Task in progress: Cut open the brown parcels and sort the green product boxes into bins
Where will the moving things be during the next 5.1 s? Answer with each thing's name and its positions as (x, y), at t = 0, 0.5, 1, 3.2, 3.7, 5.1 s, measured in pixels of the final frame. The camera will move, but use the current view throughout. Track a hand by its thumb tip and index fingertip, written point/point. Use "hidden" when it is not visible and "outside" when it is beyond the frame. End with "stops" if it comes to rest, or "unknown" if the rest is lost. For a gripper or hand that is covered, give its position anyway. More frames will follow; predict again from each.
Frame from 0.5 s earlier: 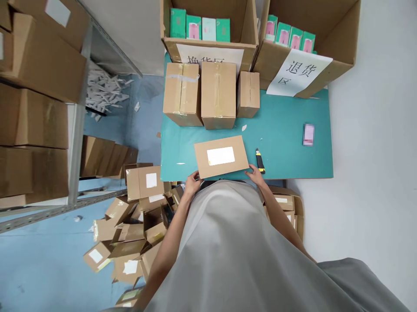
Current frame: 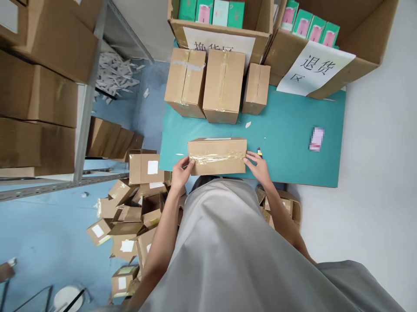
brown taped parcel with white label: (218, 156) (219, 160) (221, 158) (217, 157) (218, 158) (227, 159)
left hand: (194, 160)/(192, 155) (198, 162)/(196, 159) (200, 175)/(201, 166) (195, 169)/(195, 163) (196, 156)/(195, 159) (207, 158)/(210, 159)
right hand: (244, 159)/(242, 155) (243, 160)/(242, 158) (234, 171)/(237, 169) unknown

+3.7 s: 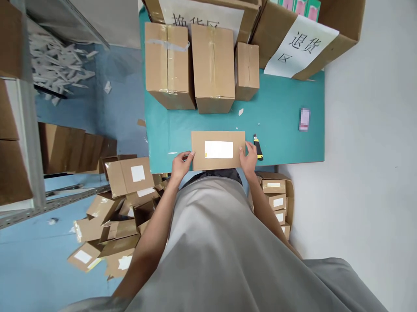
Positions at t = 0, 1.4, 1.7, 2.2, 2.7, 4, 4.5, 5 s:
brown taped parcel with white label: (218, 150) (231, 148) (218, 149) (214, 154) (233, 148) (234, 143) (248, 141) (237, 141)
left hand: (194, 151)/(193, 155) (210, 150)/(210, 152) (197, 152)/(197, 150) (197, 160)/(196, 159) (210, 152)/(212, 157) (242, 174)/(244, 156) (256, 174)/(265, 165) (241, 167)/(244, 154)
right hand: (239, 146)/(239, 146) (242, 150)/(245, 139) (230, 153)/(232, 140) (228, 154)/(226, 144) (257, 152)/(257, 145) (252, 144)/(248, 146) (261, 141)/(258, 141) unknown

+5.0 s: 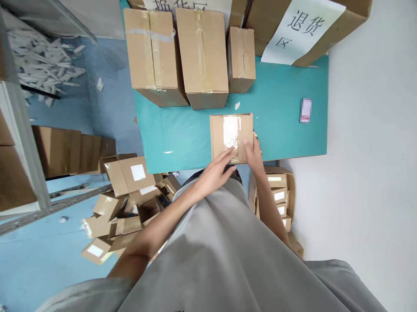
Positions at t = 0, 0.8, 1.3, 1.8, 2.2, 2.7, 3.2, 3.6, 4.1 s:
brown taped parcel with white label: (232, 139) (228, 137) (257, 135) (205, 141) (203, 144) (204, 140) (195, 148) stops
brown parcel with white tape strip: (153, 56) (153, 56) (153, 56) (153, 56) (153, 56) (153, 56) (153, 56) (161, 55) (197, 59)
large brown taped parcel: (203, 57) (203, 57) (203, 57) (203, 57) (203, 57) (203, 57) (203, 57) (209, 60) (238, 59)
small brown parcel: (242, 58) (242, 58) (242, 58) (242, 58) (242, 58) (242, 58) (242, 58) (240, 54) (270, 60)
left hand: (235, 167)/(240, 153) (196, 140)/(198, 144) (233, 138)/(232, 139) (180, 152)/(177, 145) (180, 150)/(174, 140) (170, 140)/(170, 139) (148, 118)/(137, 105) (159, 76)/(151, 74) (183, 83)/(180, 85)

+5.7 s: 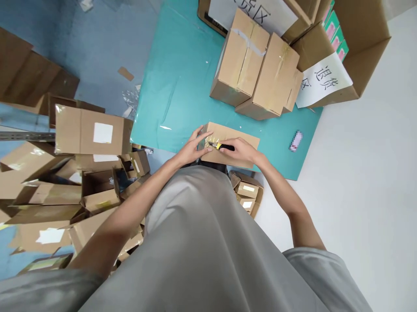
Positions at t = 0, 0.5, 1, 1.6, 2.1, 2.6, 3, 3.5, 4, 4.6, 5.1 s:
brown taped parcel with white label: (228, 146) (228, 145) (229, 145) (224, 144) (221, 146) (218, 141) (242, 142) (239, 146) stops
yellow and black utility knife: (223, 146) (220, 143) (246, 150) (277, 162) (247, 157) (252, 153) (276, 141) (264, 144) (238, 155) (229, 159) (229, 158)
left hand: (212, 150)/(212, 132) (212, 149)/(212, 131) (212, 146)/(211, 130) (206, 143)/(205, 126) (206, 144)/(202, 127) (197, 138)/(190, 122) (222, 144)/(208, 127) (233, 134)/(225, 125) (233, 136)/(227, 129) (228, 136)/(229, 131) (228, 136)/(230, 131)
right hand: (221, 149)/(214, 147) (215, 145)/(221, 150) (233, 155)/(243, 154) (272, 153)/(269, 160) (245, 149)/(244, 153) (249, 149)/(249, 148) (269, 143)/(268, 140) (261, 146)/(260, 144) (240, 160)/(239, 144) (229, 165)/(230, 150) (229, 164)/(231, 148)

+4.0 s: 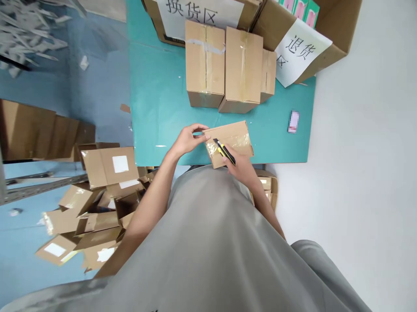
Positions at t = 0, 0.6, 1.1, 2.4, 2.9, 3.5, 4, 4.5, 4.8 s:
yellow and black utility knife: (225, 153) (216, 159) (215, 158) (248, 151) (253, 139) (219, 154) (212, 157) (214, 162) (247, 150)
left hand: (212, 137)/(208, 131) (209, 138)/(211, 132) (209, 138)/(211, 132) (213, 150)/(207, 129) (214, 147)/(205, 128) (212, 137)/(205, 131) (208, 136)/(206, 132) (209, 133)/(206, 130) (215, 149)/(205, 129)
right hand: (225, 158)/(222, 143) (216, 164)/(215, 150) (215, 163)/(215, 148) (241, 155)/(244, 142) (251, 143)/(252, 130) (223, 159)/(212, 144) (217, 164)/(210, 147) (221, 177)/(215, 161) (246, 157)/(247, 141)

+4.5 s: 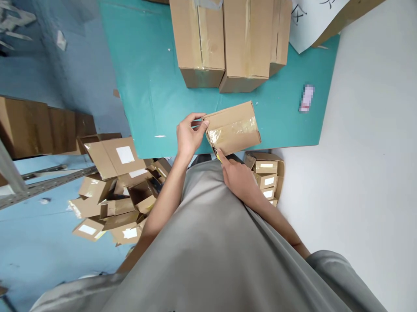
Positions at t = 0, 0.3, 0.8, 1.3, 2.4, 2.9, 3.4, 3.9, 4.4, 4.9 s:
yellow and black utility knife: (218, 153) (254, 138) (258, 132) (257, 133) (218, 148) (213, 149) (210, 151) (261, 147) (261, 138) (259, 138)
left hand: (210, 120)/(206, 116) (217, 140)/(205, 115) (221, 140)/(203, 112) (221, 138)/(204, 112) (214, 120)/(208, 115) (213, 119)/(208, 116) (213, 116)/(207, 115) (229, 124)/(231, 115) (254, 135)/(256, 133) (254, 135)/(255, 134)
right hand: (226, 169)/(219, 151) (253, 147)/(254, 127) (256, 137)/(259, 123) (256, 139)/(258, 124) (222, 155)/(216, 138) (219, 160)/(216, 139) (219, 170)/(211, 151) (259, 155)/(262, 134) (262, 147)/(263, 128) (261, 147)/(262, 128)

